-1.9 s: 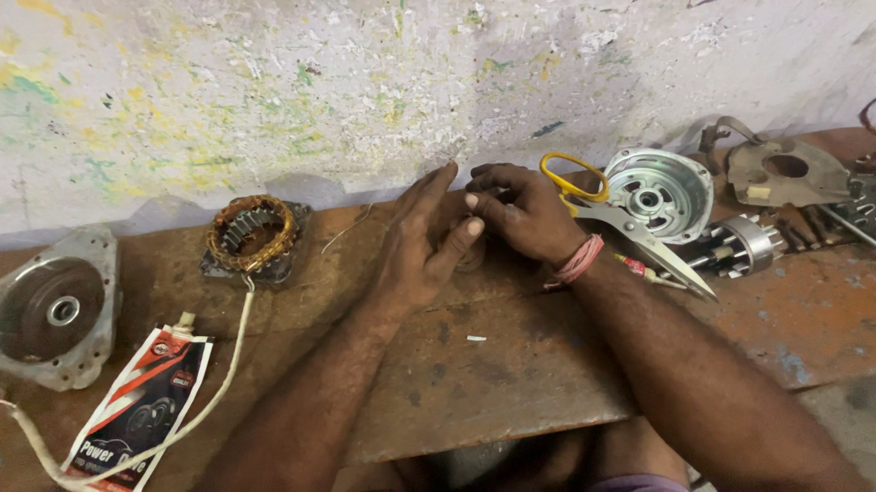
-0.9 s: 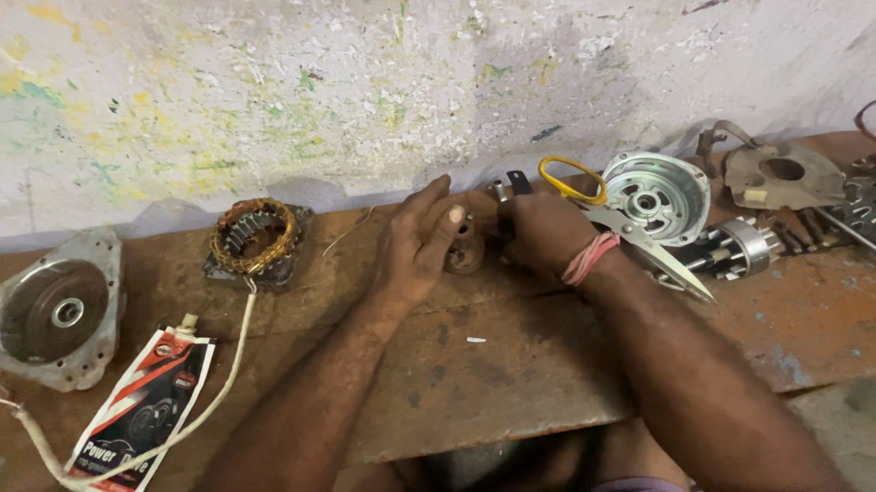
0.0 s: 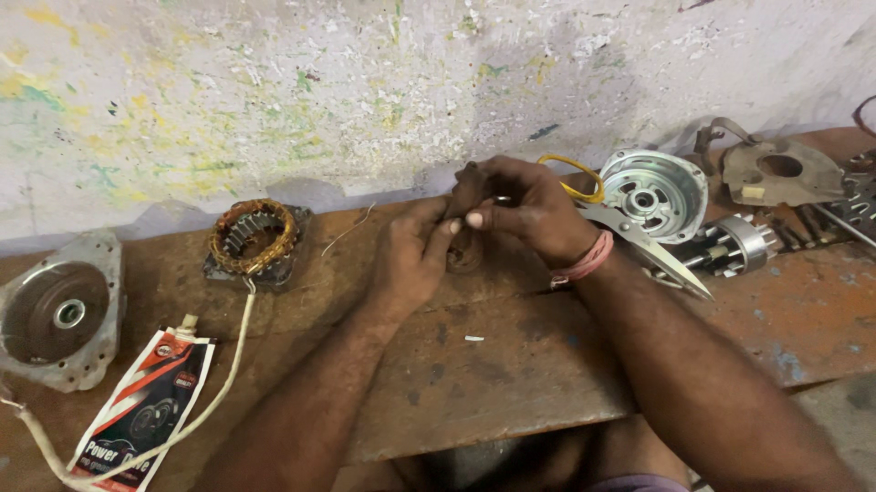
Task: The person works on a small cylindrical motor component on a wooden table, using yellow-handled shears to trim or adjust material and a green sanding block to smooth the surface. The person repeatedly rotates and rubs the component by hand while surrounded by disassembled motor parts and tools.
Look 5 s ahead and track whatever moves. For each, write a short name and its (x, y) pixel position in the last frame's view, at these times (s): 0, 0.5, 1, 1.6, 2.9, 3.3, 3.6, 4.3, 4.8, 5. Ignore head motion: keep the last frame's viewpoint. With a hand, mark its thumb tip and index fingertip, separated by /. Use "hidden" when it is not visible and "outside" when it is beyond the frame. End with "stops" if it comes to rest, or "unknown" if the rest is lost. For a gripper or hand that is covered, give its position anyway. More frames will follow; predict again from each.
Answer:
yellow-handled shears: (612, 219) (612, 219) (612, 219) (607, 218) (613, 165) (555, 191) (535, 227) (550, 230) (551, 216) (553, 225)
left hand: (454, 222)/(458, 201) (455, 224)/(457, 202) (448, 209)/(435, 180) (455, 212)/(444, 193) (474, 236)/(461, 182) (476, 285)/(459, 196) (463, 269)/(462, 202) (473, 275)/(463, 203) stops
right hand: (474, 219)/(467, 197) (484, 205)/(477, 186) (517, 246)/(514, 200) (612, 236)/(621, 206) (507, 202)/(505, 201) (493, 229)/(488, 225) (491, 245)/(490, 233) (497, 245)/(491, 231) (498, 243)/(499, 243) (501, 241)/(492, 230)

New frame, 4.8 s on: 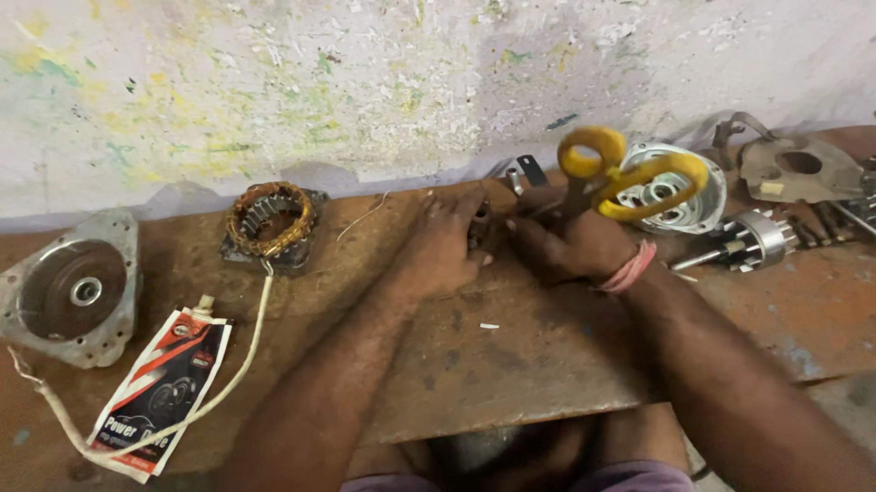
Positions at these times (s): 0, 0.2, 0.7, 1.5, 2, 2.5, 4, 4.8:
yellow-handled shears: (579, 198) (583, 207) (582, 215) (575, 216) (586, 216) (590, 212) (589, 204) (601, 214)

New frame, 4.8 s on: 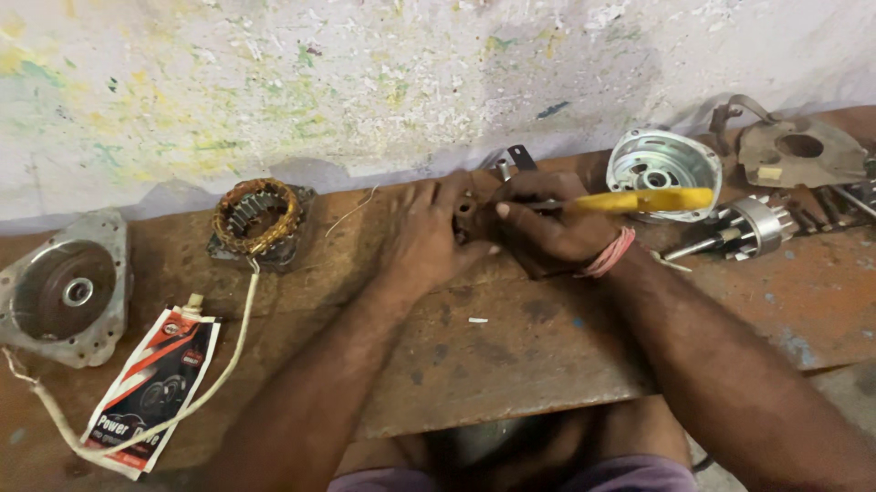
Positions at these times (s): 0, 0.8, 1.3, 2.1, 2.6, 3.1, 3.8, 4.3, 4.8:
yellow-handled shears: (578, 205) (585, 164) (571, 193) (556, 179) (575, 166) (574, 167) (565, 158) (580, 167) (588, 167)
left hand: (485, 252)/(461, 175) (486, 258)/(483, 174) (475, 254)/(468, 183) (470, 254)/(461, 186) (477, 249)/(468, 182) stops
right hand: (505, 214)/(498, 221) (507, 200)/(503, 196) (498, 217)/(486, 204) (494, 205)/(491, 196) (506, 205)/(499, 201) (502, 199)/(505, 197) (506, 196)/(509, 198) (505, 203)/(508, 202) (516, 214)/(513, 207)

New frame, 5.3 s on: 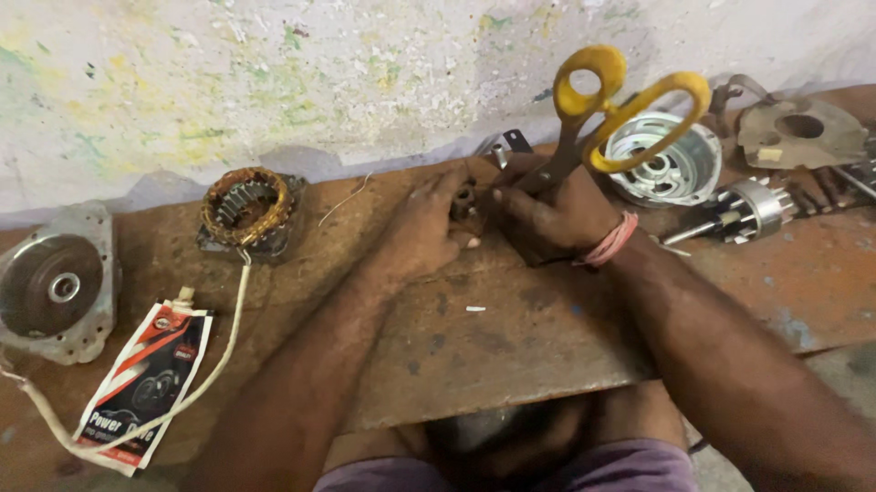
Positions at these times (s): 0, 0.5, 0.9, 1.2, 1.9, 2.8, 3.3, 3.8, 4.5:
yellow-handled shears: (567, 157) (573, 153) (554, 183) (553, 183) (560, 180) (589, 167) (573, 172) (557, 185) (550, 184)

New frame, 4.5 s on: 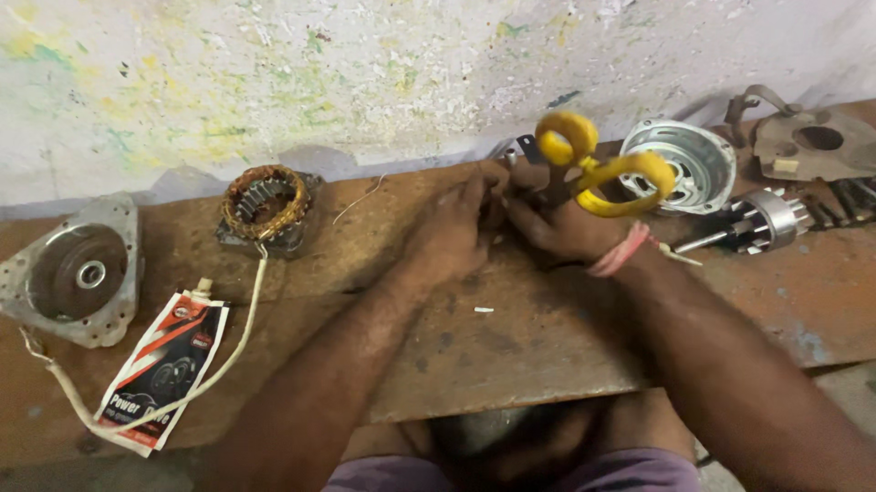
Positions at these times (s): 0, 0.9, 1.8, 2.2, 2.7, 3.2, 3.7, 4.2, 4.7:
yellow-handled shears: (561, 189) (568, 194) (610, 213) (582, 194) (585, 183) (645, 84) (570, 173) (582, 189) (582, 189)
left hand: (483, 236)/(478, 175) (492, 233)/(480, 171) (482, 234)/(494, 173) (489, 237)/(497, 175) (496, 239)/(499, 174) (507, 250)/(504, 172) (496, 220)/(495, 175) (472, 204)/(477, 167) (496, 249)/(478, 152)
right hand: (511, 209)/(513, 193) (506, 201)/(502, 184) (522, 225)/(519, 224) (513, 220)/(507, 210) (515, 210)/(504, 194) (590, 147)/(578, 151) (566, 187)/(578, 166) (519, 225)/(540, 206) (539, 174)/(531, 165)

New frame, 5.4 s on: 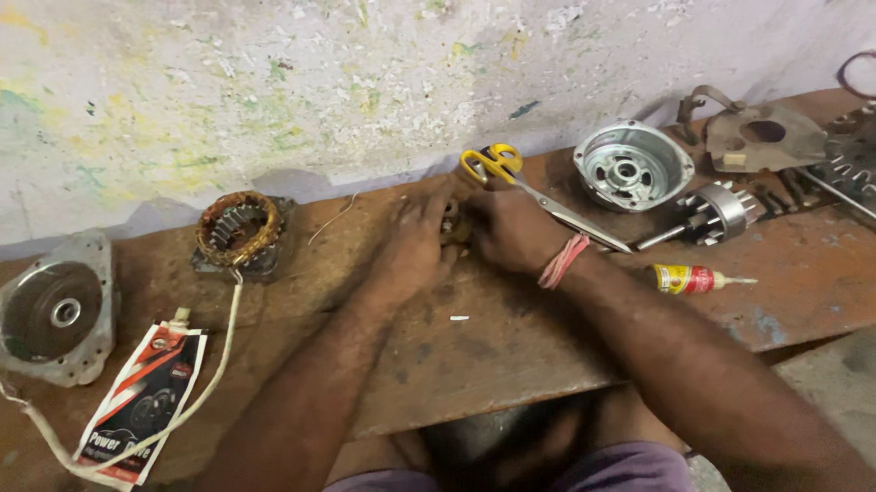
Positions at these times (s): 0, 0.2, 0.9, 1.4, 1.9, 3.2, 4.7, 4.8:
left hand: (454, 249)/(447, 179) (458, 254)/(452, 169) (528, 250)/(502, 170) (486, 204)/(439, 125) (488, 210)/(440, 132) (483, 155)/(453, 102) (499, 216)/(493, 166) (489, 221)/(487, 164)
right hand: (477, 224)/(466, 212) (474, 215)/(464, 197) (509, 152)/(566, 58) (500, 160)/(556, 70) (497, 164)/(547, 76) (481, 225)/(462, 216) (486, 277)/(480, 261) (486, 291)/(478, 267)

